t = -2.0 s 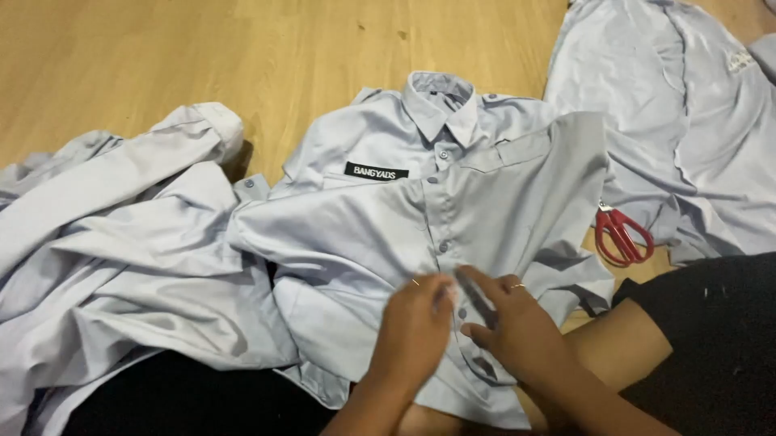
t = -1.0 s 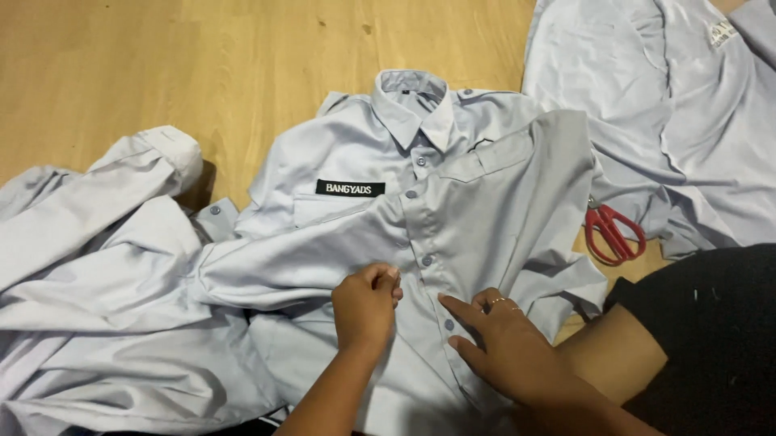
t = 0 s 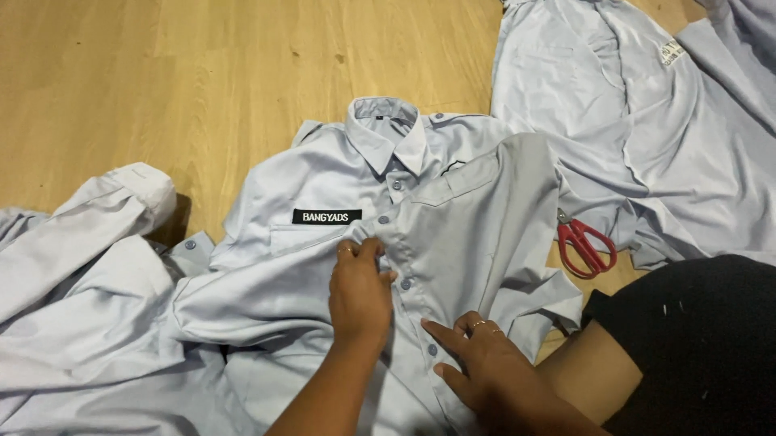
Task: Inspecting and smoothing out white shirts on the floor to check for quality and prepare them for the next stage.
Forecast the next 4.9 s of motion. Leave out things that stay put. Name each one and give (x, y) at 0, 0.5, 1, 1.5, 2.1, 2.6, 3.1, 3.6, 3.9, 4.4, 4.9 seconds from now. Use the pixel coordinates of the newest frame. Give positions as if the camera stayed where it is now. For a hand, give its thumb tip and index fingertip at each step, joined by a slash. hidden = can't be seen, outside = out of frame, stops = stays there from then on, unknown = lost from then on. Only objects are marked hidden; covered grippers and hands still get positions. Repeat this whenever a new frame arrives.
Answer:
pale blue button-up shirt with BANGYADS name tag: (399, 276) (397, 279) (398, 280) (395, 286) (396, 285) (396, 285) (391, 290) stops
left hand: (382, 276)/(383, 252) (357, 260)/(359, 268) (391, 331)/(393, 352) (407, 352)/(397, 373) (386, 340)/(373, 375) (409, 316)/(392, 354) (433, 381)/(412, 362) (436, 386)/(420, 360) (431, 367)/(416, 366) (438, 373)/(427, 392) (439, 375)/(432, 388)
right hand: (440, 370)/(428, 323) (438, 368)/(425, 322) (443, 377)/(431, 327) (421, 380)/(427, 344) (448, 385)/(465, 382) (451, 382)/(462, 386) (422, 385)/(448, 408) (431, 366)/(453, 385) (439, 350)/(454, 377) (438, 358)/(450, 371) (436, 356)/(466, 392)

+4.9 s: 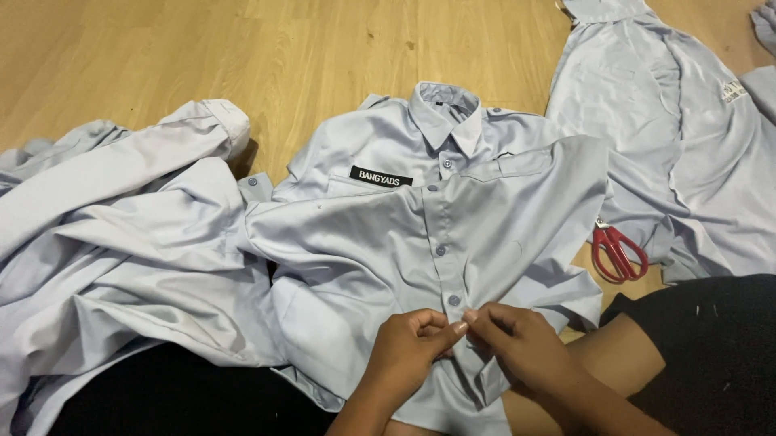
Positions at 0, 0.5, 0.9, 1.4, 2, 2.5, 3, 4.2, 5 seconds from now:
left hand: (466, 327)/(456, 339) (471, 348)/(457, 344) (454, 339)/(453, 347) (453, 332)/(452, 338) (469, 346)/(462, 350) (469, 346)/(459, 351) (461, 341)/(457, 348) (452, 342)/(460, 341) (475, 344)/(462, 349)
right hand: (464, 312)/(487, 349) (463, 326)/(478, 349) (454, 328)/(475, 349) (458, 324)/(470, 345) (462, 319)/(473, 338) (466, 329)/(471, 321) (468, 333)/(470, 318) (466, 333)/(475, 340) (469, 321)/(477, 323)

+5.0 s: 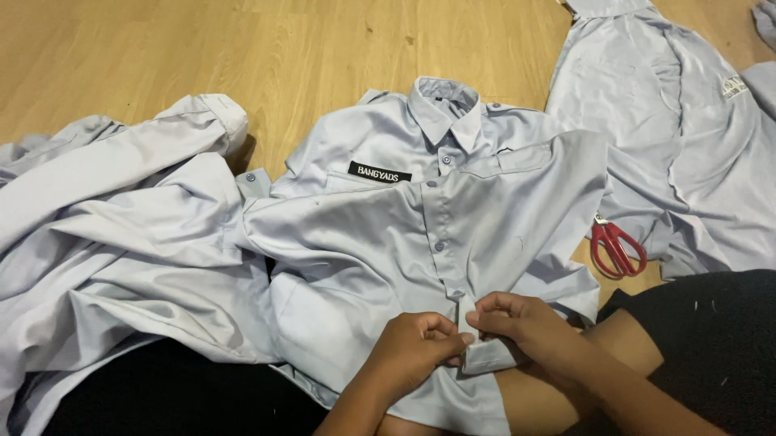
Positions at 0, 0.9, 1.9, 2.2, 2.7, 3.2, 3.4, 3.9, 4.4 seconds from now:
left hand: (473, 340)/(461, 345) (466, 342)/(457, 342) (453, 339)/(454, 336) (465, 342)/(459, 351) (450, 339)/(452, 333) (472, 340)/(454, 346) (462, 343)/(459, 341) (459, 342)/(458, 335) (472, 345)/(455, 337)
right hand: (467, 317)/(475, 319) (464, 324)/(478, 334) (460, 331)/(472, 339) (464, 322)/(472, 331) (460, 339)/(474, 344) (477, 338)/(475, 330) (478, 333)/(468, 327) (466, 340)/(468, 332) (467, 341)/(471, 335)

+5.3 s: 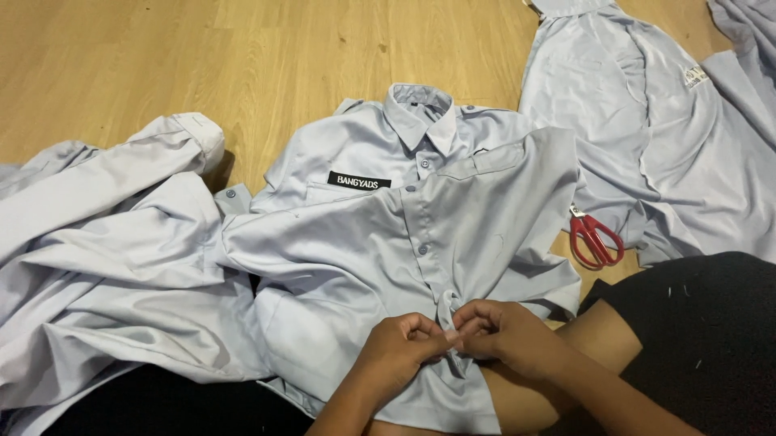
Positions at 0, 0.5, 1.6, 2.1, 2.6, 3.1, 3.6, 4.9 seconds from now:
left hand: (459, 336)/(443, 343) (442, 343)/(440, 340) (371, 285)/(307, 276) (389, 294)/(318, 279) (447, 335)/(432, 345) (452, 340)/(436, 338) (451, 338)/(438, 337) (438, 315)/(438, 333)
right hand: (455, 342)/(456, 334) (448, 349)/(452, 342) (448, 325)/(439, 328) (447, 326)/(438, 332) (445, 336)/(446, 337) (445, 340)/(449, 332) (451, 350)/(456, 340) (451, 328)/(452, 321)

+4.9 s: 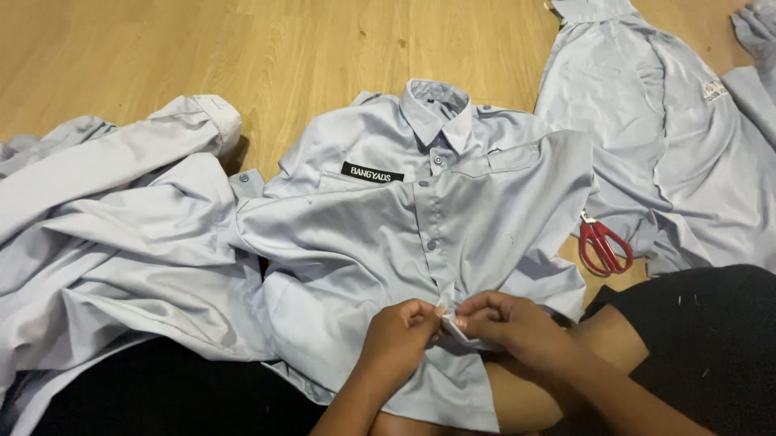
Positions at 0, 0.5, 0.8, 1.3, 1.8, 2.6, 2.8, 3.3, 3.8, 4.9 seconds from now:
left hand: (445, 310)/(445, 328) (446, 325)/(445, 325) (461, 321)/(458, 337) (456, 342)/(451, 330) (456, 326)/(455, 334) (452, 331)/(450, 335) (451, 343)/(449, 338) (457, 339)/(446, 339) (446, 333)/(451, 335) (443, 311)/(432, 316)
right hand: (457, 324)/(458, 318) (457, 329)/(459, 331) (455, 332)/(463, 338) (456, 323)/(469, 332) (460, 331)/(468, 333) (462, 331)/(467, 337) (461, 336)/(466, 343) (453, 338)/(468, 340) (463, 315)/(466, 322) (458, 315)/(472, 333)

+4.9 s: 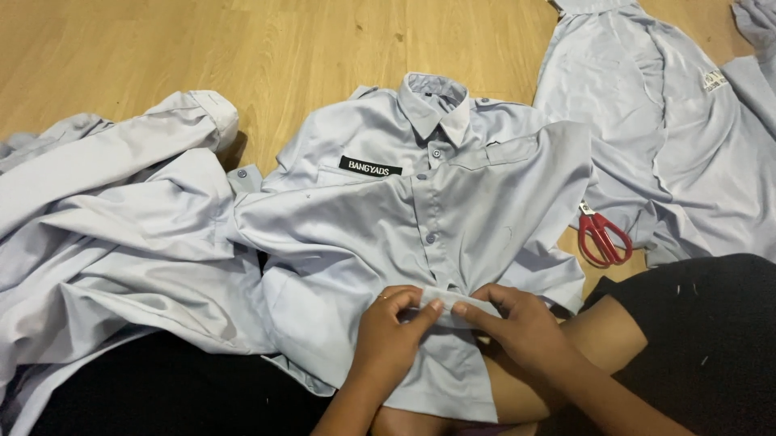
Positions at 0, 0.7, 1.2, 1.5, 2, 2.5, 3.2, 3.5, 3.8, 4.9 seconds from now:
left hand: (440, 303)/(430, 309) (410, 281)/(415, 314) (446, 307)/(430, 301) (430, 291)/(428, 302) (419, 289)/(411, 289) (428, 294)/(425, 304) (426, 287)/(419, 296) (416, 280)/(422, 307) (434, 299)/(423, 302) (422, 260)/(420, 241)
right hand: (455, 307)/(469, 325) (480, 280)/(490, 314) (462, 302)/(467, 314) (465, 307)/(474, 300) (489, 281)/(491, 285) (473, 299)/(475, 297) (489, 276)/(493, 304) (498, 268)/(528, 308) (474, 289)/(479, 297) (505, 228)/(507, 231)

